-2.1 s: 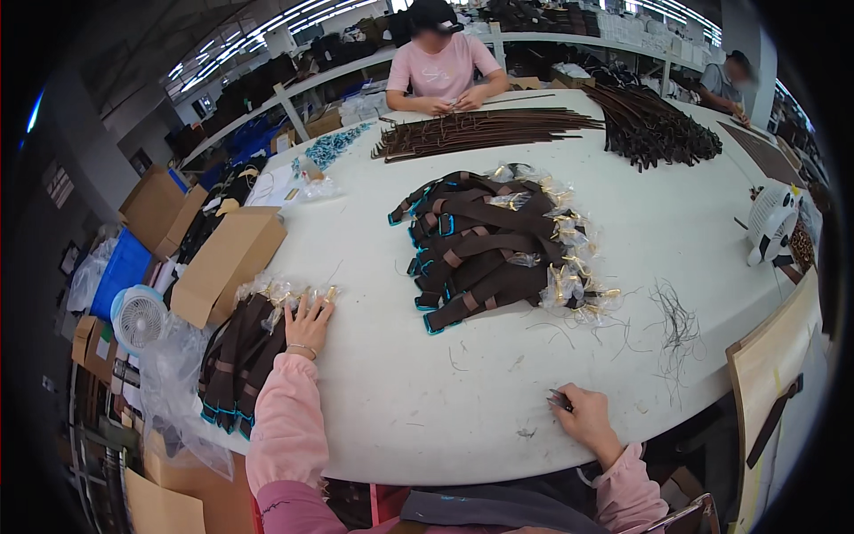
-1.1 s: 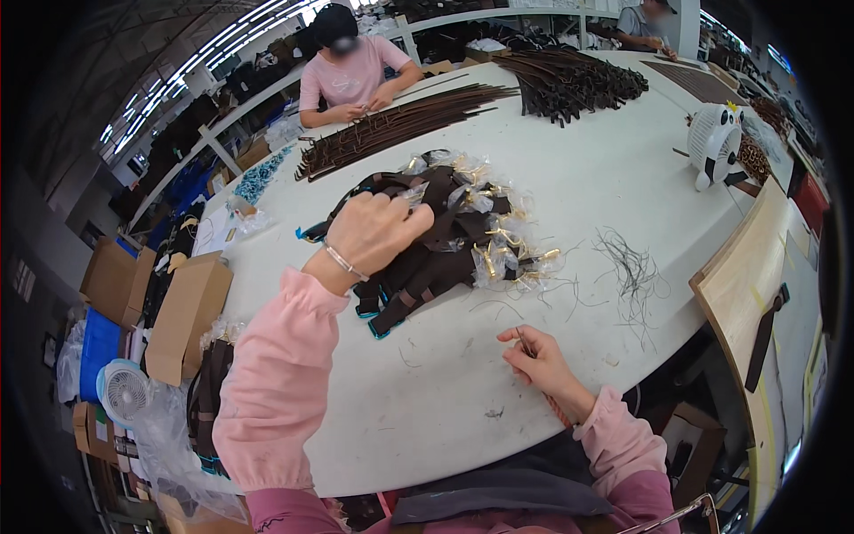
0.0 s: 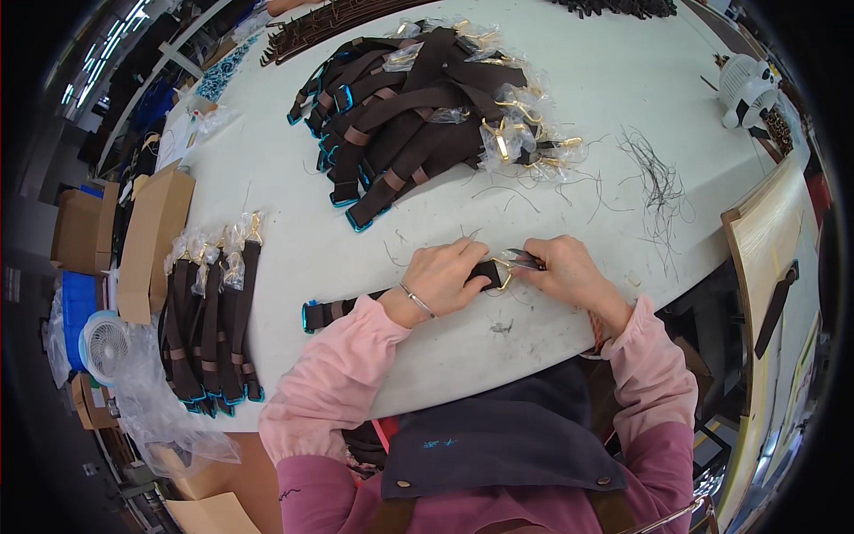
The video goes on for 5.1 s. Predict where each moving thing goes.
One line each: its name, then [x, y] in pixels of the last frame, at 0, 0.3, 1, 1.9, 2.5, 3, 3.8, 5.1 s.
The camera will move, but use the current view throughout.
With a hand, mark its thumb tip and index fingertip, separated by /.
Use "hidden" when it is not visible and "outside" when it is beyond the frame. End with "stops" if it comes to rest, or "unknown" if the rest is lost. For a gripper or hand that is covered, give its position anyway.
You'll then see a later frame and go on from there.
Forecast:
dark brown strap with blue buckle and gold clasp: [404, 292] [407, 293] [406, 297] [405, 298] [404, 297] [403, 297] [406, 314] [406, 313]
thread snips with orange cord: [528, 260] [526, 264] [520, 228] [502, 262] [502, 263] [519, 270] [528, 279] [499, 299]
left hand: [477, 276]/[480, 259] [484, 268]/[486, 259] [474, 251]/[475, 252] [471, 247]/[472, 248] unknown
right hand: [518, 271]/[531, 265] [520, 274]/[527, 262] [521, 246]/[522, 232] [506, 271]/[506, 265] [508, 273]/[509, 263] [521, 284]/[519, 265] [521, 298]/[512, 289] [499, 317]/[480, 309]

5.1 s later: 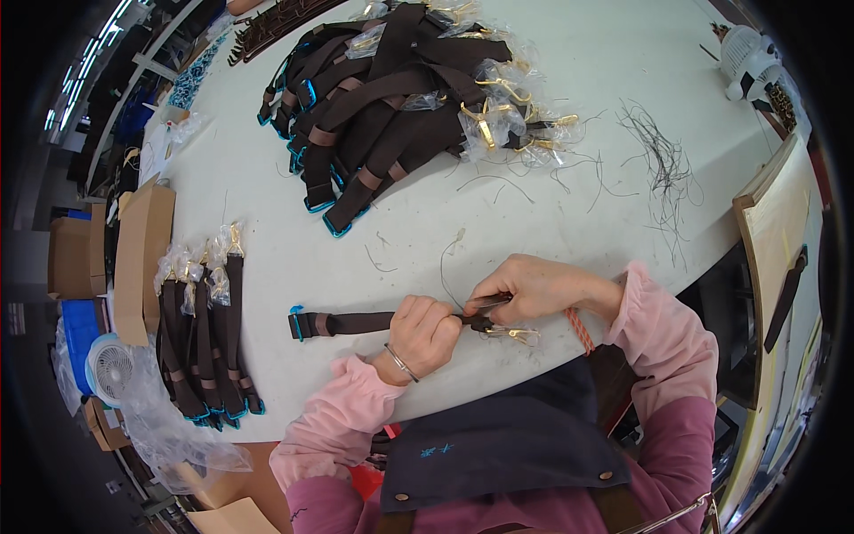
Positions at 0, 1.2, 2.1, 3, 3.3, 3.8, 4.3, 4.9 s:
dark brown strap with blue buckle and gold clasp: [394, 320] [394, 314] [394, 305] [394, 305] [393, 305] [394, 306] [406, 301] [411, 287]
thread snips with orange cord: [492, 300] [518, 220] [499, 271] [494, 264] [491, 267] [486, 267] [520, 280] [517, 277]
left hand: [453, 324]/[454, 323] [460, 305]/[455, 291] [465, 266]/[462, 265] [466, 267]/[462, 266] [463, 265]/[460, 263] [463, 265]/[459, 265] [478, 208]/[483, 202] [485, 264]/[487, 258]
right hand: [492, 320]/[473, 312] [523, 235]/[525, 219] [512, 283]/[506, 265] [503, 277]/[495, 264] [503, 275]/[498, 266] [501, 275]/[498, 267] [533, 289]/[519, 275] [525, 292]/[532, 275]

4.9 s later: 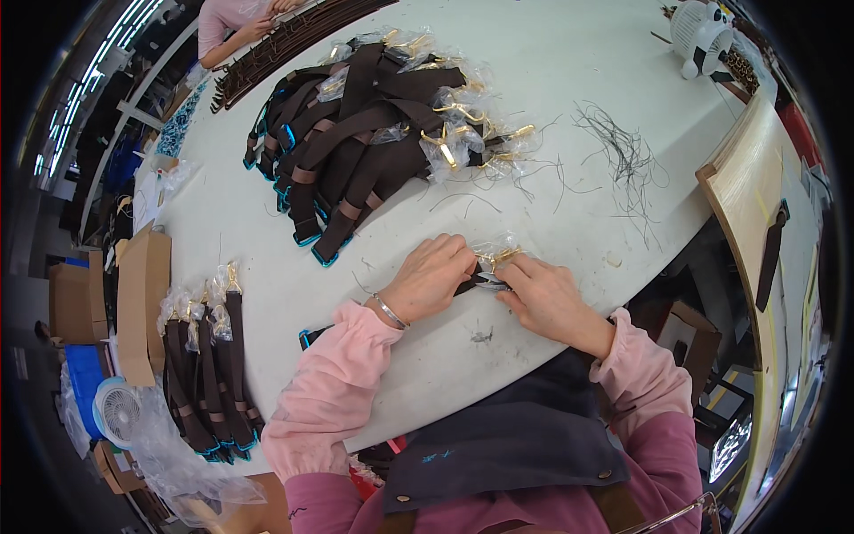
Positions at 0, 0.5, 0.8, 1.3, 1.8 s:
left hand: [464, 276]/[464, 270] [474, 269]/[474, 260] [466, 254]/[462, 240] [467, 296]/[461, 286] [460, 293]/[460, 288]

